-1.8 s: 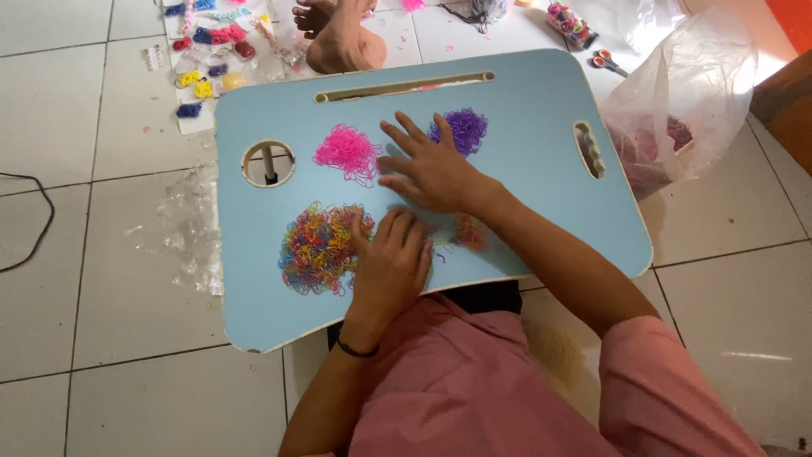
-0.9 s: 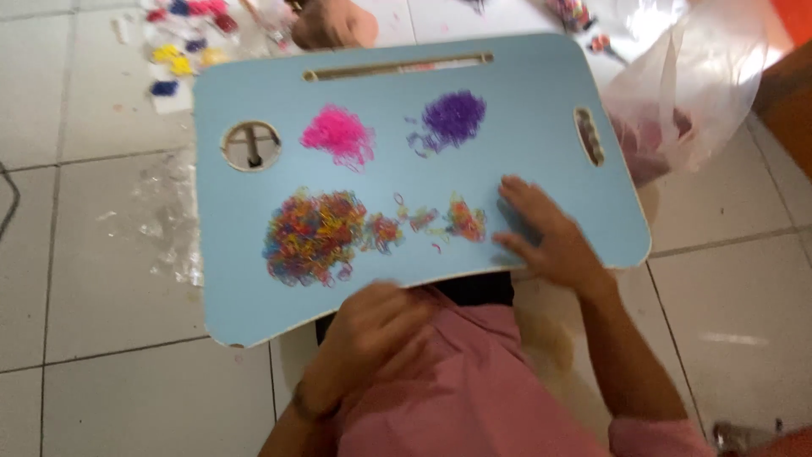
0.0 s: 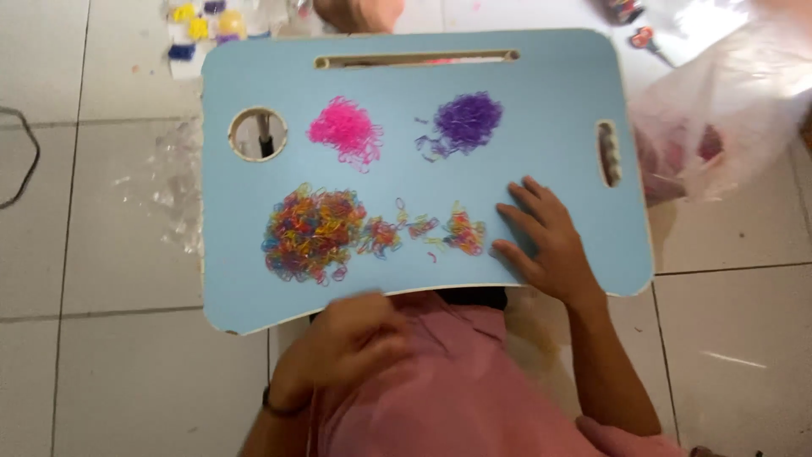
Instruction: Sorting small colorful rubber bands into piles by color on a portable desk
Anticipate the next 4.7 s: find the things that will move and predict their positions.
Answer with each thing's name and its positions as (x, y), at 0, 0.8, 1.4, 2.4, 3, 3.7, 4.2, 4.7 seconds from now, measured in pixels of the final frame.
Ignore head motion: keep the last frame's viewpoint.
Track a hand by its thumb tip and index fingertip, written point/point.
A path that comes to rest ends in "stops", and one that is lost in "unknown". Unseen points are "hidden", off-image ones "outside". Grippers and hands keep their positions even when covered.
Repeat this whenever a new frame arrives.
small bunch of mixed-color rubber bands: (463, 231) (453, 225) (447, 222) (466, 233) stops
left hand: (404, 347)/(404, 342) (449, 250)/(461, 216) (483, 259)/(493, 223) (478, 248)/(478, 218) (472, 250)/(475, 224) (476, 252)/(478, 219) (475, 252)/(474, 221) (472, 249)/(471, 216)
right hand: (494, 246)/(500, 208) (479, 240)/(476, 214) (512, 207)/(500, 195) (507, 215)/(498, 208) (500, 223)/(487, 208) (505, 225)/(489, 224) (504, 220)/(483, 199) (492, 224)/(476, 200)

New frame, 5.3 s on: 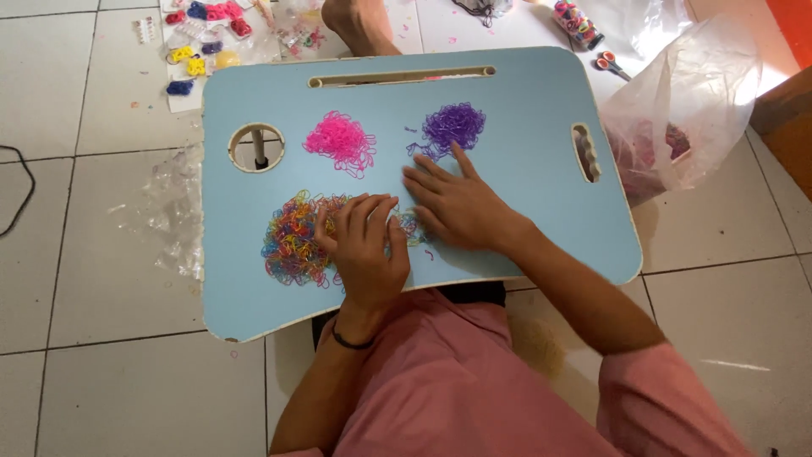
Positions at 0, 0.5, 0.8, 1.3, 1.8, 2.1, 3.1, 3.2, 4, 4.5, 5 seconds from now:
small bunch of mixed-color rubber bands: (411, 226) (422, 228) (435, 231) (433, 228) (433, 228) (441, 229) (428, 225) (427, 225) (435, 229) (439, 230) (448, 236)
left hand: (394, 216)/(397, 197) (385, 224)/(398, 203) (414, 229)/(428, 210) (410, 227)/(413, 215) (405, 223)/(406, 216) (430, 234)/(435, 220) (432, 241)/(438, 220) (432, 241)/(437, 218) (430, 244)/(435, 219) stops
right hand: (417, 208)/(407, 182) (405, 151)/(398, 152) (455, 206)/(447, 193) (477, 213)/(469, 201) (474, 217)/(468, 205) (470, 218)/(466, 205) (450, 247)/(447, 220) (453, 245)/(452, 224) (447, 253)/(446, 222) (445, 256)/(443, 219) (446, 249)/(446, 209)

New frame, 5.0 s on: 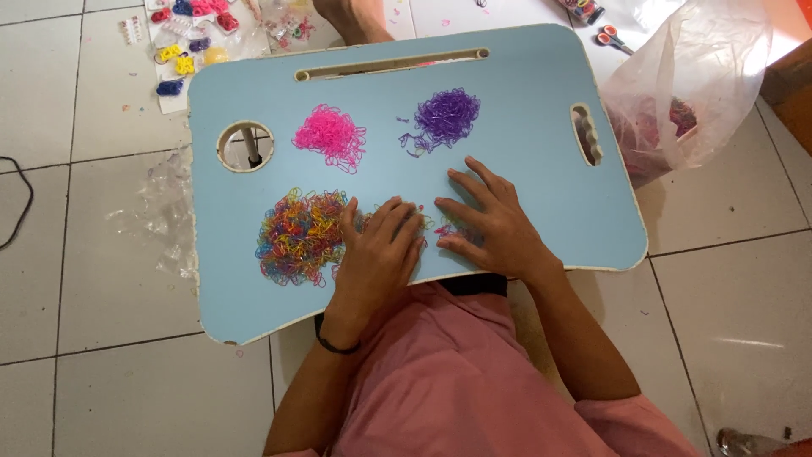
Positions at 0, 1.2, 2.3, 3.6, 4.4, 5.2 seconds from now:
left hand: (422, 237)/(424, 218) (428, 244)/(434, 217) (412, 228)/(415, 216) (433, 253)/(432, 231) (435, 254)/(439, 227) (430, 250)/(428, 215)
right hand: (436, 242)/(435, 201) (437, 241)/(437, 194) (439, 241)/(438, 197) (475, 210)/(459, 208) (469, 219)/(453, 214) (459, 228)/(443, 221)

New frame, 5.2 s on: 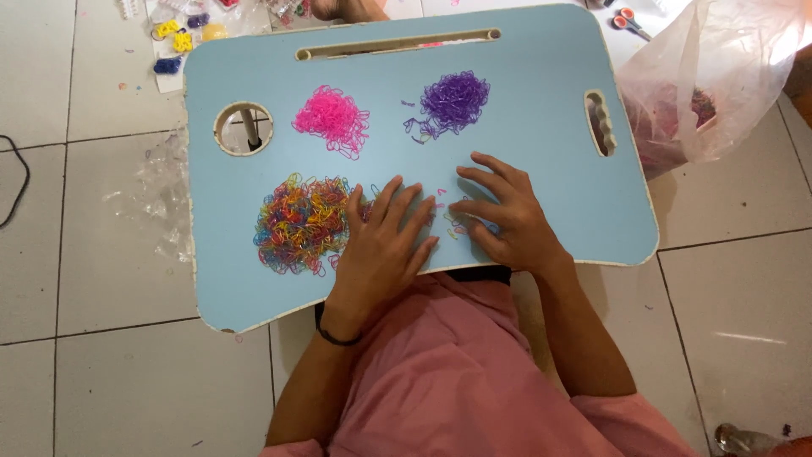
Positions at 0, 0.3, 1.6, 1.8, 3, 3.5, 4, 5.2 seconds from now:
small bunch of mixed-color rubber bands: (459, 223) hidden (465, 218) (465, 218) hidden hidden hidden (370, 222)
few loose pink rubber bands: (441, 192) (441, 192) (431, 178) stops
left hand: (436, 239)/(435, 202) (435, 235)/(428, 201) (449, 254)/(456, 219) (441, 246)/(443, 216) (438, 242)/(442, 206) (437, 239)/(434, 203) (436, 239)/(433, 200) (447, 235)/(458, 216)
right hand: (467, 216)/(451, 209) (450, 220)/(439, 196) (484, 195)/(469, 178) (489, 195)/(468, 178) (470, 218)/(443, 205) (472, 221)/(447, 208) (467, 217)/(448, 210) (514, 194)/(497, 174)

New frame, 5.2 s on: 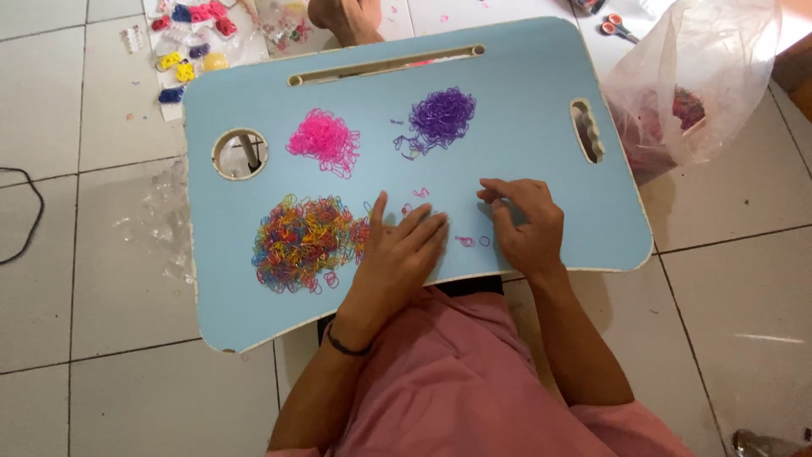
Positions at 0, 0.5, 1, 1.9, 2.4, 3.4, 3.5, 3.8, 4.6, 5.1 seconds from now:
small bunch of mixed-color rubber bands: (363, 236) (365, 238) (365, 238) (397, 232) (414, 228) (398, 231) (386, 235) (370, 239) (377, 233) (377, 232)
left hand: (440, 244)/(450, 225) (465, 233)/(464, 228) (456, 211)/(457, 209) (433, 239)/(437, 215) (415, 242)/(417, 214) (371, 230)/(380, 200) (350, 228)/(360, 199) (345, 225)/(353, 204) (372, 226)/(368, 222) (393, 238)/(386, 240)
right hand: (502, 200)/(483, 183) (500, 203)/(480, 186) (496, 203)/(480, 187) (505, 201)/(487, 186) (445, 270)/(466, 213) (425, 262)/(436, 209) (412, 263)/(425, 207) (395, 240)/(381, 214) (397, 241)/(391, 236) (400, 238)/(397, 235)

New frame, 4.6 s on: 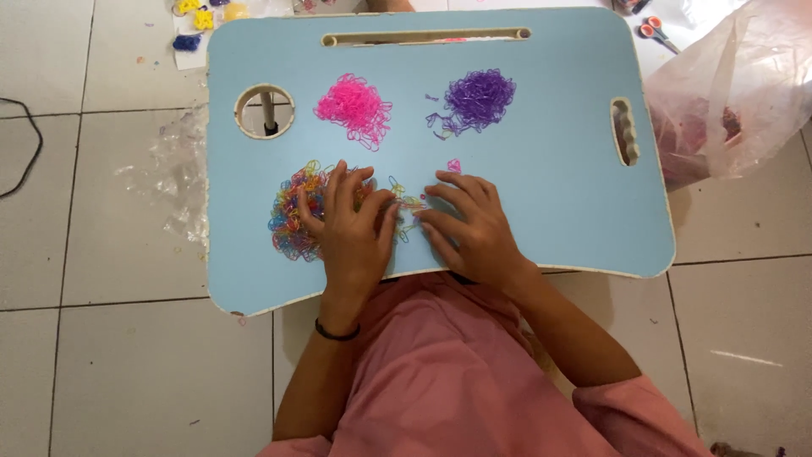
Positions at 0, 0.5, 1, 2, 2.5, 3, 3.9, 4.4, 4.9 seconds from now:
small bunch of mixed-color rubber bands: (403, 209) (404, 208) (407, 211) (390, 210) (397, 206) (398, 208) (415, 208) (415, 211) (422, 219)
left hand: (397, 201)/(393, 196) (417, 216)/(410, 217) (396, 201)/(397, 199) (342, 199)/(360, 186) (329, 201)/(345, 189) (332, 201)/(347, 191) (323, 203)/(340, 194) (419, 216)/(412, 199) (403, 212)/(407, 206)
right hand: (423, 220)/(417, 214) (426, 217)/(424, 214) (426, 202)/(425, 198) (390, 233)/(384, 211) (381, 232)/(381, 217) (397, 222)/(384, 213) (448, 216)/(436, 203) (428, 226)/(421, 204) (442, 218)/(439, 212)

